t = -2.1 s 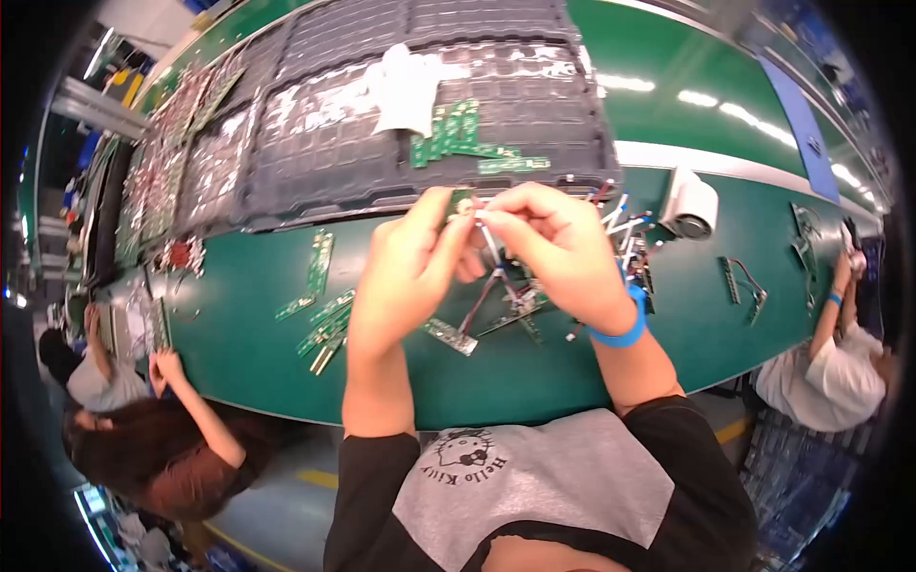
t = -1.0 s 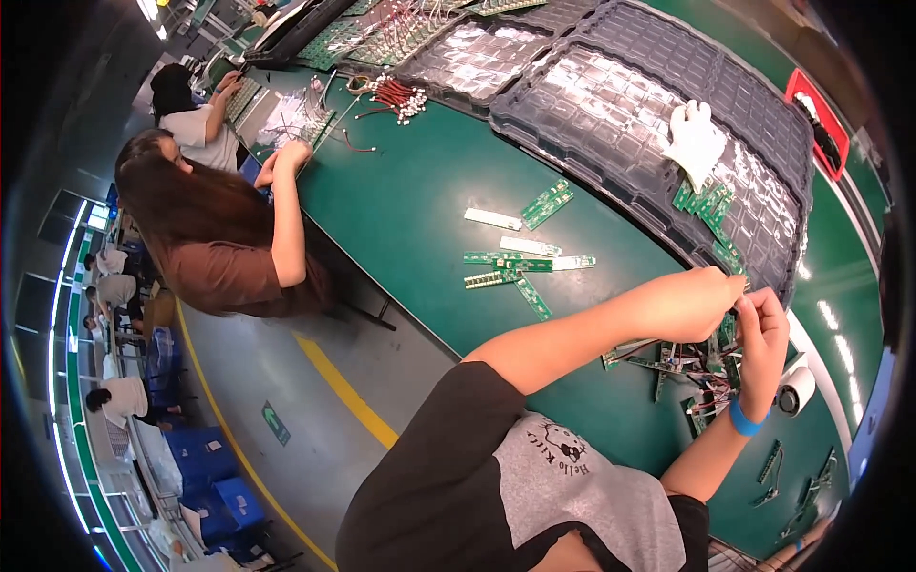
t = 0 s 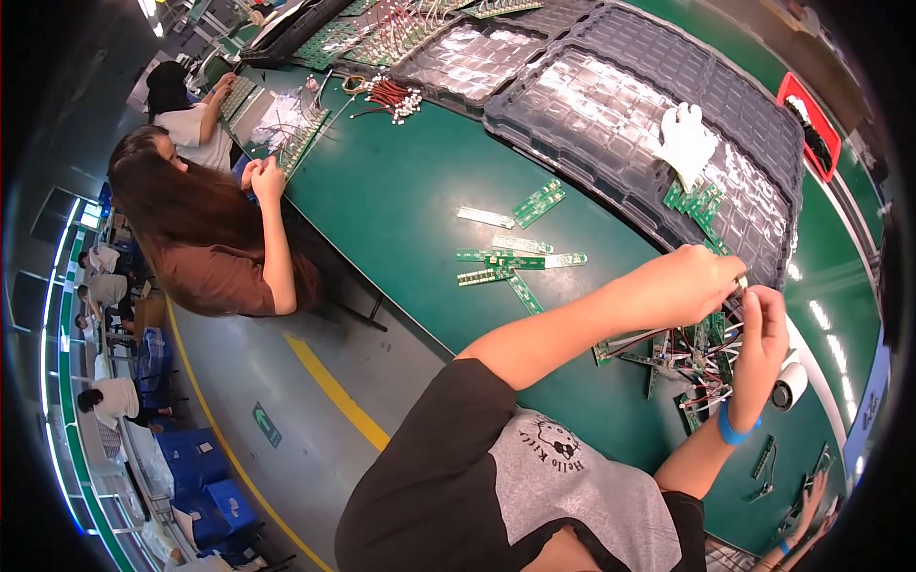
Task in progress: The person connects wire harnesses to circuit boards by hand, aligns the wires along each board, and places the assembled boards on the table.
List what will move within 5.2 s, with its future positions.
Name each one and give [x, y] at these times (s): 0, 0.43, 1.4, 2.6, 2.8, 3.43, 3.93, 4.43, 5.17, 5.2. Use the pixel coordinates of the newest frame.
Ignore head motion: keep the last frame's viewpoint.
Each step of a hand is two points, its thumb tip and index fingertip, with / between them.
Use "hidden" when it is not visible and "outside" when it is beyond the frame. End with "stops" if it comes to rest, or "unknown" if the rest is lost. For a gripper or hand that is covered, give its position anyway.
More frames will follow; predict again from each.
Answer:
narrow green circuit board: hidden [736, 240] hidden [731, 265] [729, 270] [720, 293] [711, 305] [721, 275] stops
wire harness with small board and ribbon cable: [733, 307] [748, 283] [743, 313] [733, 294] [730, 301] [729, 330] [724, 339] [732, 325] stops
left hand: [729, 291]/[733, 272] [727, 255]/[739, 228] [719, 296]/[745, 267] [716, 272]/[718, 255] [719, 268]/[721, 252] [723, 278]/[724, 259] [717, 290]/[717, 288] [715, 253]/[723, 253] stops
right hand: [758, 293]/[750, 298] [746, 300]/[739, 288] [783, 283]/[764, 258] [753, 292]/[753, 283] [747, 299]/[746, 296] [744, 305]/[738, 304] [727, 312]/[724, 309] [741, 302]/[733, 306] stops

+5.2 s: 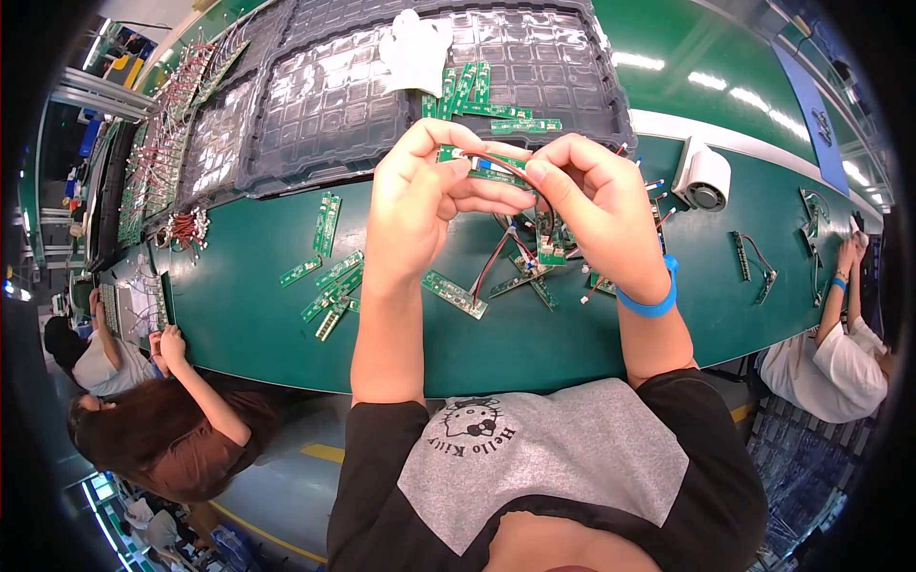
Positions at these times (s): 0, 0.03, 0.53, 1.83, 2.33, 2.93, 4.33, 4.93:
narrow green circuit board: [485, 166] [485, 166] [484, 167] [484, 174] [486, 178] [484, 174] [774, 224] hidden
wire harness with small board and ribbon cable: [545, 203] [545, 203] [545, 205] [543, 207] [541, 207] hidden [765, 258] hidden
narrow green circuit board: [339, 269] [339, 269] [339, 269] [339, 269] [339, 269] [339, 269] hidden [333, 196]

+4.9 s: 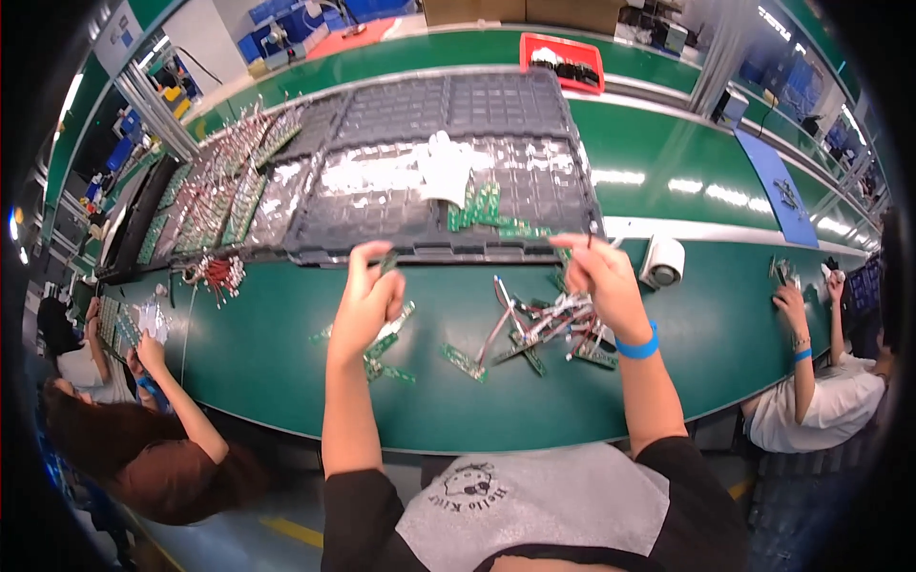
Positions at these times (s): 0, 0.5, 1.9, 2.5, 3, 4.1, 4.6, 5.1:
narrow green circuit board: [386, 263] [507, 232] [521, 247] [506, 261] [512, 254] [505, 243] stops
wire harness with small board and ribbon cable: [580, 265] [542, 261] [550, 278] [552, 267] [555, 271] [538, 265] stops
left hand: [396, 272]/[393, 249] [505, 253]/[514, 217] [513, 271]/[521, 241] [504, 249]/[518, 242] [510, 264]/[515, 237] [484, 238]/[491, 226] stops
right hand: [582, 246]/[556, 240] [537, 251]/[522, 253] [532, 254]/[535, 267] [562, 232]/[567, 226] [556, 238]/[549, 248] [540, 253]/[535, 264] stops

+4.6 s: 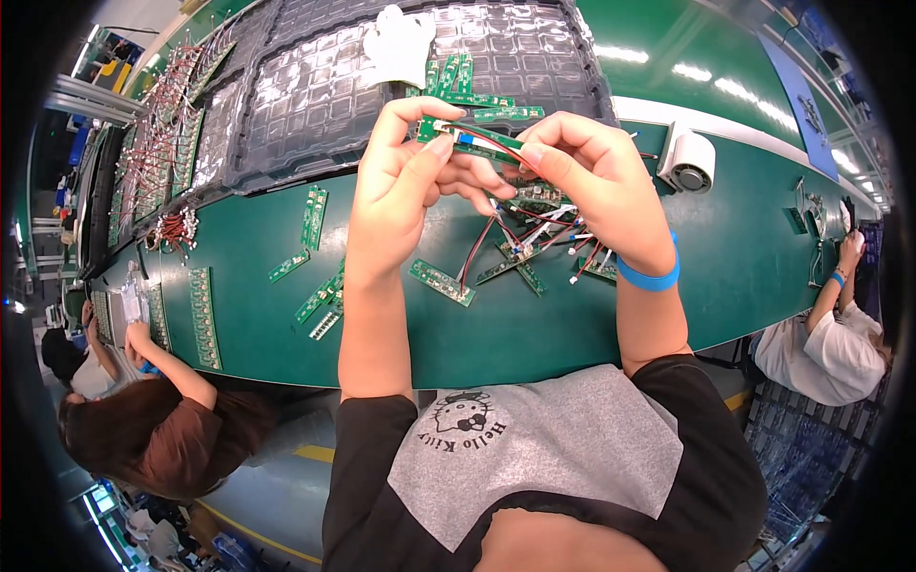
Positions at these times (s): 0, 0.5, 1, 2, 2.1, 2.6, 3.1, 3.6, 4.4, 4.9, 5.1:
narrow green circuit board: [469, 142] [469, 140] [470, 141] [508, 269] [548, 279] [723, 228] [758, 220] stops
wire harness with small board and ribbon cable: [527, 167] [529, 164] [528, 166] [541, 296] [568, 298] [730, 277] [750, 258] stops
narrow green circuit board: [313, 303] [313, 303] [313, 303] [313, 303] [313, 303] [328, 289] [317, 287] [316, 276] [398, 205] [493, 142] [510, 127]
wire harness with small board and ribbon cable: hidden hidden hidden hidden hidden hidden hidden [603, 188] [576, 185] [540, 182] [545, 182]
left hand: [441, 136]/[454, 114] [440, 137]/[452, 113] [443, 138]/[455, 115] [503, 269]/[503, 224] [488, 295]/[486, 229] [332, 297]/[319, 286] [308, 301]/[297, 286] [300, 285]/[288, 285] [407, 210]/[406, 156] [492, 173]/[506, 122] [495, 171]/[510, 114]
right hand: [530, 150]/[523, 160] [529, 147]/[523, 161] [530, 150]/[523, 162] [556, 288]/[561, 285] [595, 292]/[599, 292] [740, 251]/[738, 259] [658, 212]/[658, 224] [615, 188]/[618, 200] [571, 147]/[550, 156] [528, 147]/[514, 160] [529, 142]/[522, 157]

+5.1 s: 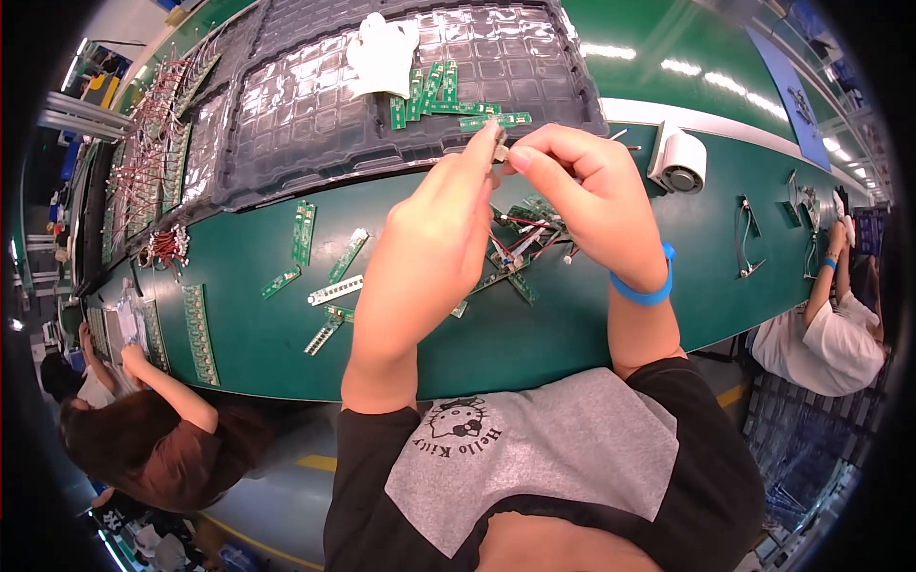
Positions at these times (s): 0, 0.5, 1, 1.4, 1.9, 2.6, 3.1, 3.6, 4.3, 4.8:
narrow green circuit board: [495, 146] [491, 162] [489, 157] [454, 172] [424, 158] [381, 155] [448, 178] [464, 175] stops
wire harness with small board and ribbon cable: [534, 197] [533, 199] [532, 200] [539, 194] [524, 163] [528, 174] [542, 252] [553, 239] [550, 228] [549, 228]
left hand: [482, 188]/[496, 129] [490, 187]/[499, 128] [487, 172]/[490, 143] [444, 138]/[475, 130] [420, 137]/[430, 101] [412, 147]/[399, 127] [435, 173]/[432, 145] [429, 169]/[455, 134] stops
right hand: [516, 158]/[510, 171] [512, 154]/[515, 174] [511, 148]/[510, 175] [534, 139]/[515, 133] [528, 143]/[513, 139] [546, 119]/[529, 126] [526, 195]/[531, 211] [527, 197]/[529, 220] [532, 186]/[530, 213] [532, 186]/[530, 213]

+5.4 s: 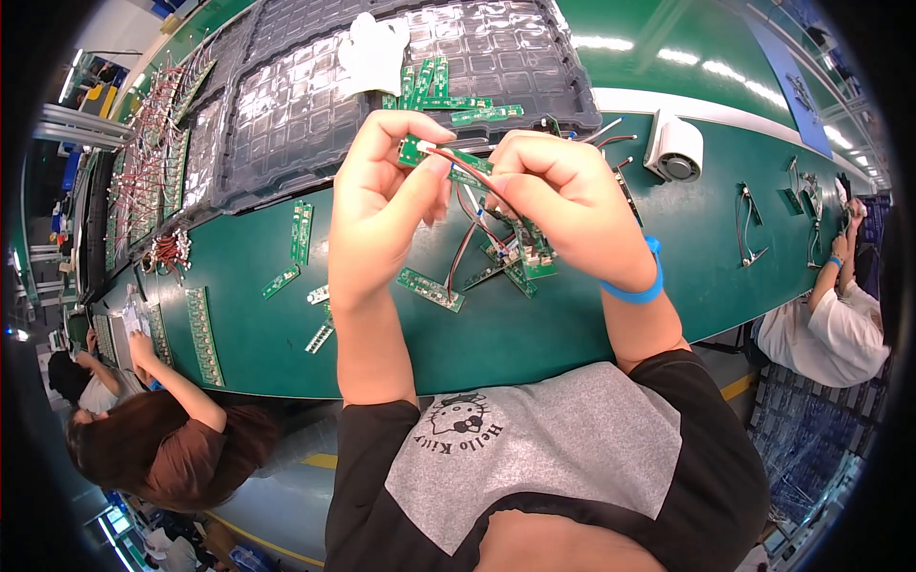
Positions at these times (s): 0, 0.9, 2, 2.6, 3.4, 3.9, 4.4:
narrow green circuit board: [451, 164] [748, 204] stops
wire harness with small board and ribbon cable: [520, 222] [742, 244] stops
narrow green circuit board: [319, 337] [325, 326] [403, 253] [445, 158] [468, 149] [476, 147] [481, 164]
wire harness with small board and ribbon cable: hidden hidden [567, 200] [534, 188] [536, 194] [541, 192] [541, 202]
left hand: [441, 164]/[433, 131] [325, 326]/[307, 312] [459, 205]/[451, 178] [478, 171]/[474, 136] [488, 171]/[497, 128] [495, 175]/[505, 131] [500, 179]/[503, 134]
right hand: [497, 179]/[505, 201] [682, 218]/[682, 186] [629, 112]/[605, 115] [516, 153]/[500, 159] [522, 150]/[520, 166] [515, 150]/[528, 170] [524, 160]/[531, 180]

